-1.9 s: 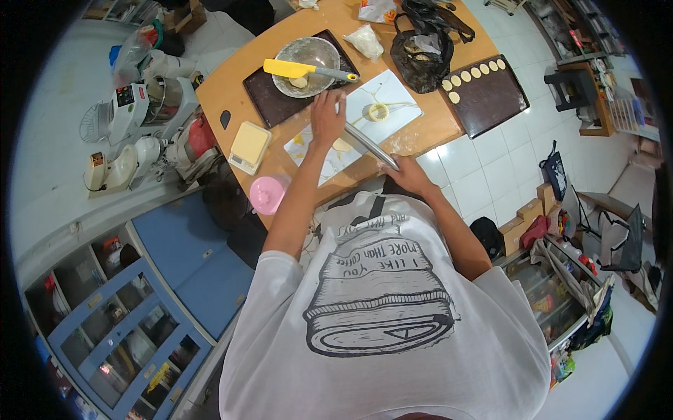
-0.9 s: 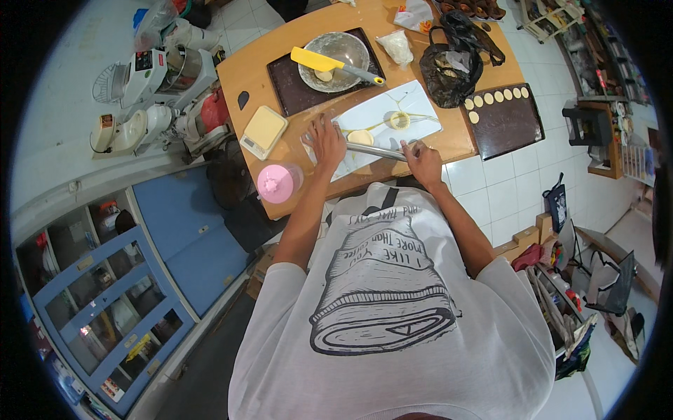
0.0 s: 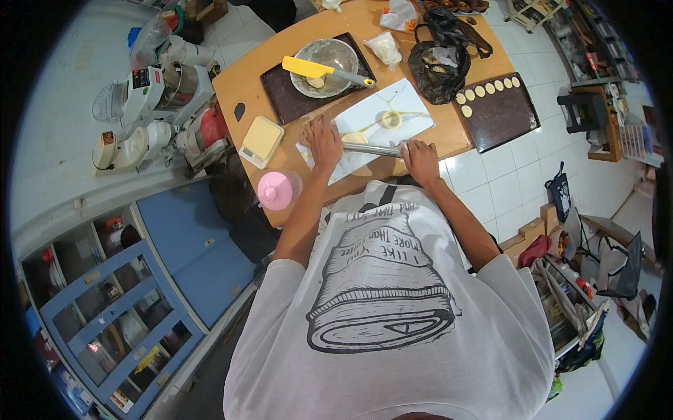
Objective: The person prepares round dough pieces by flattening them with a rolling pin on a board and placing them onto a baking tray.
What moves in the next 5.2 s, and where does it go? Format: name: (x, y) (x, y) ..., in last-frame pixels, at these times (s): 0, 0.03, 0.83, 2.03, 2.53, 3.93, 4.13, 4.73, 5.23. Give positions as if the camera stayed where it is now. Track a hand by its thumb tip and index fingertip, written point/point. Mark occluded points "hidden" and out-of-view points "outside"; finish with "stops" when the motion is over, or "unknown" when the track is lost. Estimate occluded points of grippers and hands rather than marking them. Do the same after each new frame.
steel rolling pin: (367, 149) (367, 150) (367, 144) (364, 138) (366, 139) (379, 67) stops
small clear bag of flour: (384, 48) (384, 48) (384, 48) (384, 48) (384, 48) (384, 48) (385, 47) (388, 50) (352, 127)
left hand: (334, 124)/(328, 114) (334, 126)/(327, 115) (335, 121)/(334, 110) (324, 117)/(312, 108) (305, 141)/(301, 131) (359, 154)/(340, 144) (358, 156)/(339, 146) (348, 145)/(334, 141) (323, 130)/(344, 112)
right hand: (403, 148)/(408, 148) (402, 150)/(407, 149) (400, 142)/(407, 154) (404, 125)/(412, 120) (407, 133)/(416, 153) (397, 96)/(397, 97) (392, 69)/(394, 66) (398, 51)/(395, 48) (372, 129)/(366, 126)

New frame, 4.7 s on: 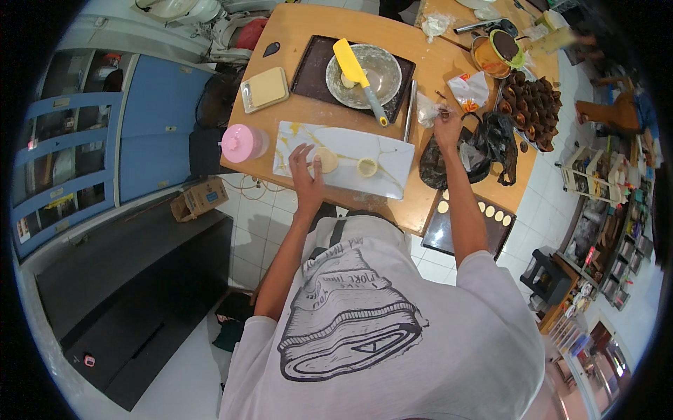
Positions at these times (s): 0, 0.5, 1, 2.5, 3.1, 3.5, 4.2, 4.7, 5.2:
small clear bag of flour: (428, 109) (324, 157) (283, 158) (273, 139) (275, 136) (290, 140) (309, 140) (318, 132) (405, 107)
left hand: (319, 158)/(311, 145) (307, 131)/(339, 130) (283, 131)/(313, 132) (272, 119)/(296, 119) (275, 119)/(296, 119) (285, 122)/(304, 119) (299, 124)/(319, 121) (305, 114)/(326, 116) (409, 90)/(414, 93)
right hand: (438, 115)/(438, 110) (343, 166)/(340, 161) (304, 181)/(303, 173) (284, 173)/(290, 160) (284, 159)/(288, 151) (296, 157)/(299, 151) (324, 158)/(324, 157) (315, 145)/(320, 139) (379, 174)/(383, 172)

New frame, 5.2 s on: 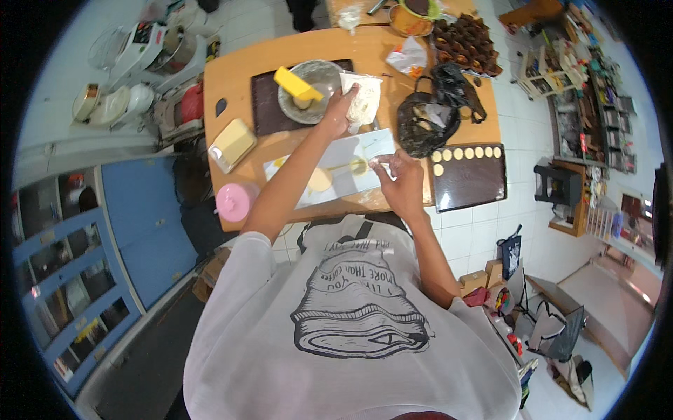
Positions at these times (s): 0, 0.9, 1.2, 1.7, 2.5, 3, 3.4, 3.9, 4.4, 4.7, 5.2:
flattened round dough piece: (319, 180) (319, 180) (319, 180) (320, 180) (308, 200) (263, 217) (257, 201) (251, 195) (286, 191) (277, 192) (254, 202)
small clear bag of flour: (362, 101) (383, 98) stops
left hand: (358, 85)/(363, 85) (367, 91)/(364, 80) (287, 160)/(283, 152) (314, 173)/(315, 163) (308, 196)/(313, 186) (266, 210)/(269, 203) (251, 196)/(252, 188) (249, 187)/(248, 168) (277, 178)/(294, 165) (266, 177)/(286, 163) (247, 189)/(261, 177)
right hand: (373, 167)/(375, 163) (400, 159)/(402, 156) (363, 163)/(364, 158) (344, 173)/(346, 169) (341, 171)/(344, 166) (321, 183)/(321, 179) (332, 172)/(332, 167) (310, 181)/(311, 176) (288, 188)/(288, 182) (287, 189)/(288, 181) (297, 164)/(301, 158)

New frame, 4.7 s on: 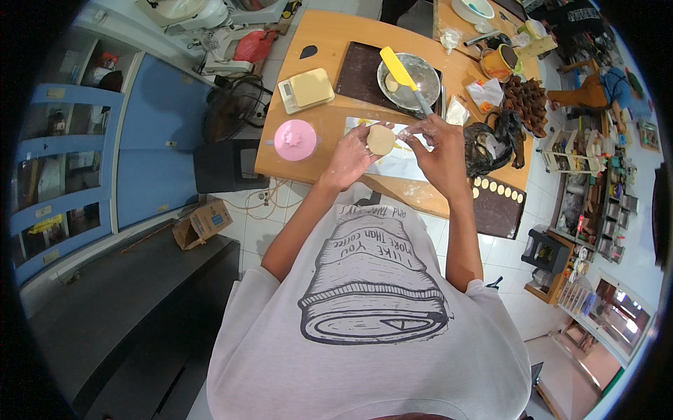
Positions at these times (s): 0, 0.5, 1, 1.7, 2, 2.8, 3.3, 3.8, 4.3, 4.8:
flattened round dough piece: (381, 140) (335, 144) (312, 157) (329, 153) (348, 149) (396, 142) (374, 143) (400, 142) (399, 141) (416, 150)
left hand: (362, 125)/(383, 123) (323, 131)/(342, 126) (300, 142)/(319, 137) (318, 139)/(334, 140) (336, 136)/(355, 138) (376, 127)/(393, 130) (349, 133)/(365, 130) (371, 129)/(387, 130) (364, 126)/(388, 128) (384, 128)/(408, 138)
right hand: (405, 139)/(407, 133) (379, 131)/(384, 128) (363, 136)/(365, 128) (397, 163)/(404, 151) (393, 164)/(397, 152) (396, 173)/(396, 150) (407, 171)/(410, 149) (391, 168)/(389, 144) (399, 171)/(395, 151) (395, 153)/(423, 117)

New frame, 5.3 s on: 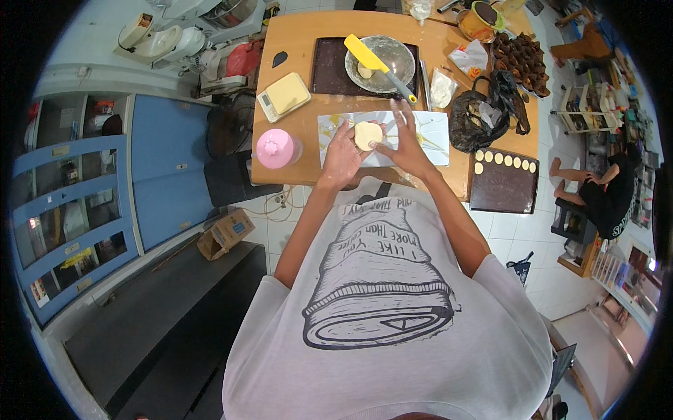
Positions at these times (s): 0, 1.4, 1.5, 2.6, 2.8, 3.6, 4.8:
left hand: (345, 120)/(375, 123) (343, 120)/(370, 112) (344, 120)/(372, 113) (335, 123)/(363, 120) (333, 122)/(364, 119) (340, 127)/(367, 121) (362, 159)/(352, 156)
right hand: (372, 145)/(394, 101) (372, 159)/(368, 130) (370, 159)/(366, 131) (363, 162)/(355, 136) (368, 155)/(361, 130) (375, 172)/(370, 148) (406, 154)/(405, 130)

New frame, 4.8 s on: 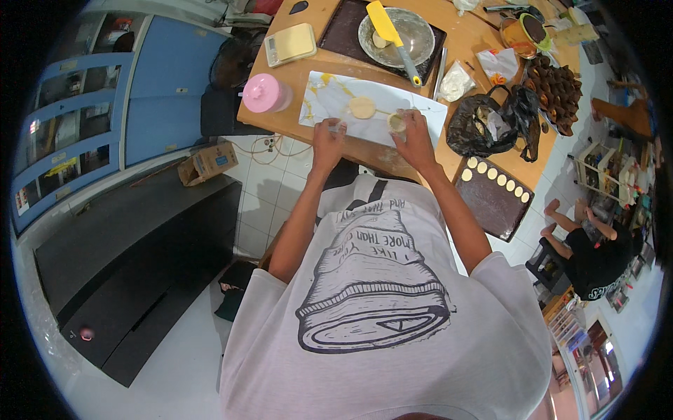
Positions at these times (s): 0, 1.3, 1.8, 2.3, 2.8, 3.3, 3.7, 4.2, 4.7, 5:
steel rolling pin: (440, 75) (440, 75) (440, 75) (434, 73) (437, 75) (456, 83) (401, 95) (433, 144) (424, 138) (409, 126)
yellowish ring dough cutter: (396, 123) (363, 107) (364, 105) (368, 109) (361, 107) stops
left hand: (344, 125)/(336, 120) (356, 105)/(355, 96) (367, 99)/(367, 94) (373, 111)/(372, 108) (330, 116)/(338, 117) (312, 77)/(324, 78) (366, 68)/(367, 56) (406, 113)/(410, 86) (409, 111)/(413, 84) (376, 46)/(384, 42)
right hand: (391, 133)/(398, 109) (421, 125)/(429, 118) (443, 127)/(443, 123) (422, 101)/(433, 106) (434, 97)/(430, 107) (450, 122)/(444, 130) (404, 140)/(405, 150) (420, 174)/(407, 181) (414, 167)/(402, 175) (405, 156)/(399, 165)

